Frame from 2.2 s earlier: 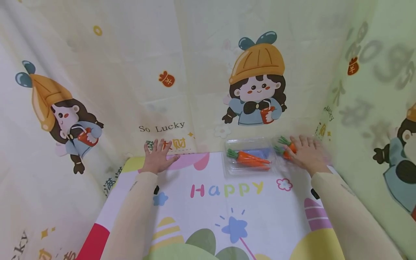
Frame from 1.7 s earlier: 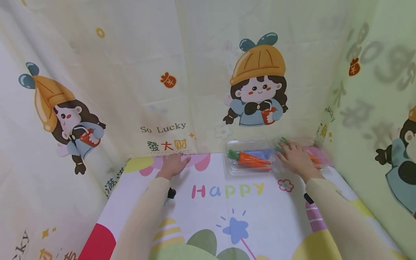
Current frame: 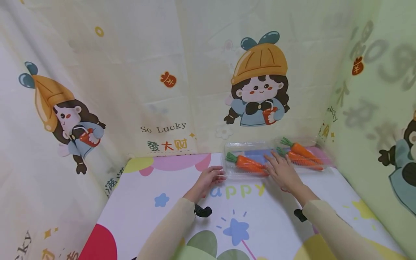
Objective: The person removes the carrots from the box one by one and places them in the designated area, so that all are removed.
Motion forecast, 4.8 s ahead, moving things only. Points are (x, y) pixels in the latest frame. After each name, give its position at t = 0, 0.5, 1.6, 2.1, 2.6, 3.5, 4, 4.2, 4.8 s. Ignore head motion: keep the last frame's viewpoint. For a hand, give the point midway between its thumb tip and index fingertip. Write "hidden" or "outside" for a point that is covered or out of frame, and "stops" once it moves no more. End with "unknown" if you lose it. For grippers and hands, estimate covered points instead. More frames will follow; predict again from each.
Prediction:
clear plastic clamshell box: (250, 161) (245, 166) (239, 181) (237, 188) (235, 194) (234, 200) stops
orange toy carrot with green top: (248, 163) (243, 169) (239, 184) (238, 190) (237, 197) (235, 201) stops
orange toy carrot with green top: (248, 168) (243, 173) (239, 189) (238, 196) (236, 203) (235, 209) stops
left hand: (221, 171) (218, 178) (213, 199) (210, 208) (208, 219) (205, 226) (206, 227) (205, 223) (204, 219)
right hand: (266, 162) (263, 168) (259, 186) (258, 194) (257, 200) (256, 207) (256, 206) (259, 204) (272, 211)

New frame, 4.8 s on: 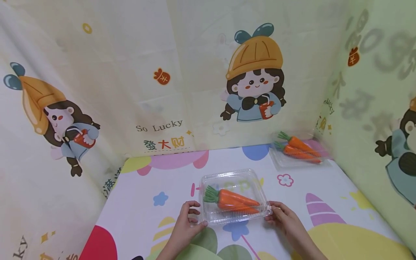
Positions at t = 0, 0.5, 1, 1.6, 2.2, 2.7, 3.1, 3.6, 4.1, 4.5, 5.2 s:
left hand: (203, 217) (205, 219) (205, 219) (203, 219) (203, 220) (203, 218) (208, 215) (203, 203) (196, 189) (196, 174) (199, 178)
right hand: (271, 207) (272, 211) (273, 212) (274, 216) (273, 218) (269, 220) stops

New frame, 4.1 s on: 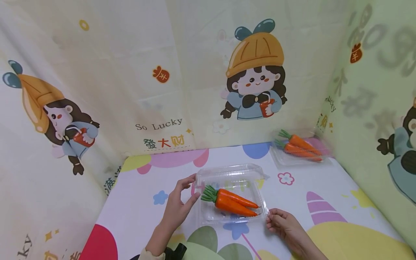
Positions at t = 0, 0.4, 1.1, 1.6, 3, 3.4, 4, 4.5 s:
left hand: (196, 189) (196, 173) (199, 176) (202, 182) (200, 200) (200, 202) stops
right hand: (268, 218) (268, 218) (269, 217) (268, 218) (263, 206) (241, 213) (231, 215) (229, 215)

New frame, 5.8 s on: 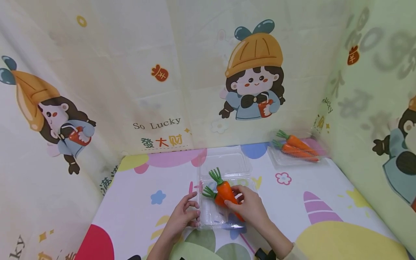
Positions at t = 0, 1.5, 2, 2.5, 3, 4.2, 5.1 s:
orange toy carrot with green top: (228, 196) (240, 193) (249, 192) (258, 193) (266, 195) (276, 200) (275, 200)
right hand: (227, 199) (243, 184) (252, 184) (262, 184) (267, 185) (274, 193) (272, 189)

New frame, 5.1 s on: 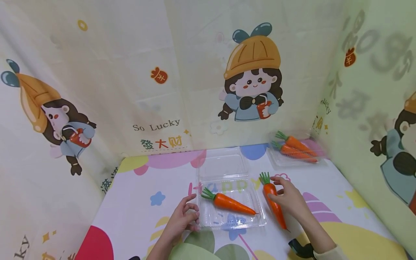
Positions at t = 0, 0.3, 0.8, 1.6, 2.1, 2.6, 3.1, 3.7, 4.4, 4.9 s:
orange toy carrot with green top: (228, 203) (228, 203) (228, 203) (228, 203) (227, 203) (227, 203) (228, 203) (227, 199) (229, 185) (231, 184)
right hand: (271, 190) (267, 188) (255, 189) (230, 207) (228, 210) (226, 207) (226, 205) (225, 202) (228, 186) (230, 185)

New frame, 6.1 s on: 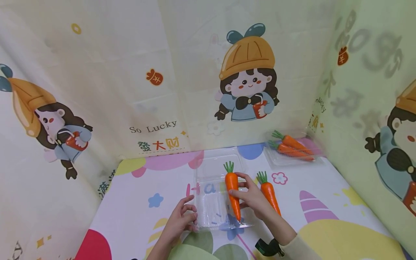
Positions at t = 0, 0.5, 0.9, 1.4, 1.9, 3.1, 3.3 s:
orange toy carrot with green top: (233, 190) (236, 191) (241, 192) (250, 192) (266, 192) (282, 199) (282, 198)
right hand: (232, 185) (234, 184) (240, 184) (250, 184) (265, 183) (282, 189) (282, 189)

